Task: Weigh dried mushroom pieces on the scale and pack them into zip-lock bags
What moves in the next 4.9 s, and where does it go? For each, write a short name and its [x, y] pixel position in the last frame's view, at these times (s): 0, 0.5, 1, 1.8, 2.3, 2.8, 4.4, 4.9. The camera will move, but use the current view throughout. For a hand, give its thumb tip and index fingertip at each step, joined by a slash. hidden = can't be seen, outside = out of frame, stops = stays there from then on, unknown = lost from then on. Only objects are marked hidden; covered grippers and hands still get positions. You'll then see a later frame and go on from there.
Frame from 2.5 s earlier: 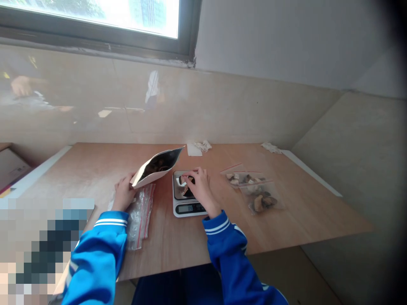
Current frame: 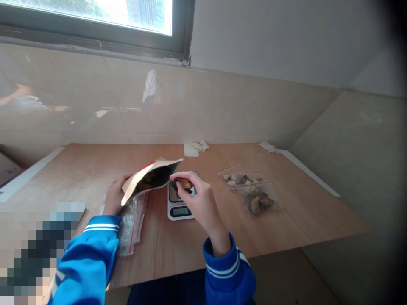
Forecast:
brown paper pouch with red label: [150, 178] [140, 158] [135, 153] [132, 153] [132, 153] [132, 154] [154, 192] [149, 184]
dark dried mushroom piece: [183, 182] [206, 171] [194, 170] [209, 188] [199, 188] [195, 194] stops
left hand: [135, 187]/[134, 178] [135, 181]/[128, 181] [134, 179]/[128, 178] [131, 179]/[124, 179] [132, 179]/[125, 179] [132, 179]/[125, 178] [133, 186]/[131, 178] [136, 187]/[131, 176]
right hand: [178, 185]/[170, 179] [207, 168]/[207, 164] [194, 168]/[190, 165] [212, 186]/[215, 185] [198, 188]/[201, 188] [212, 189]/[210, 191] unknown

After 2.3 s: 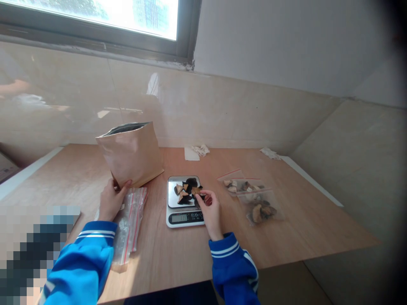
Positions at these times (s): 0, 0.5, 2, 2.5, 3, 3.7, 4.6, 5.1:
brown paper pouch with red label: [132, 155] [132, 156] [152, 196] [148, 188] [139, 157] [151, 173] [150, 187] [153, 193]
left hand: [131, 181]/[123, 181] [131, 182]/[124, 180] [131, 189]/[130, 181] [134, 191]/[130, 179] [133, 184]/[130, 180] [131, 188]/[131, 177] [135, 191]/[133, 178] [128, 189]/[133, 179]
right hand: [198, 194]/[201, 194] [213, 196]/[210, 197] unknown

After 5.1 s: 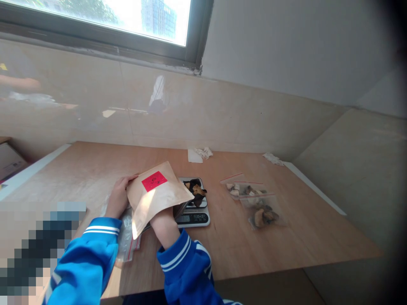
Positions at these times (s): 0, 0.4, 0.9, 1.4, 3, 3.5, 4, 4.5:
brown paper pouch with red label: [157, 192] [155, 188] [154, 184] [152, 169] [154, 170] [158, 188] [149, 162] [140, 154]
brown dried mushroom piece: hidden hidden hidden [177, 200] [178, 186] stops

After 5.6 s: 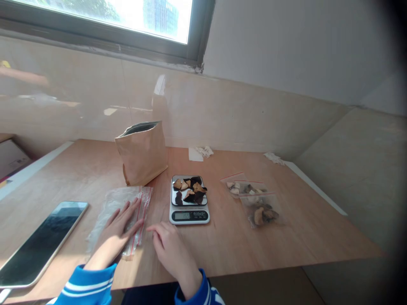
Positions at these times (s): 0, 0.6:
empty clear zip-lock bag: [130, 216] [154, 215]
left hand: [141, 221]/[142, 202] [158, 237]/[169, 222]
right hand: [157, 234]/[146, 233] [161, 225]/[159, 216]

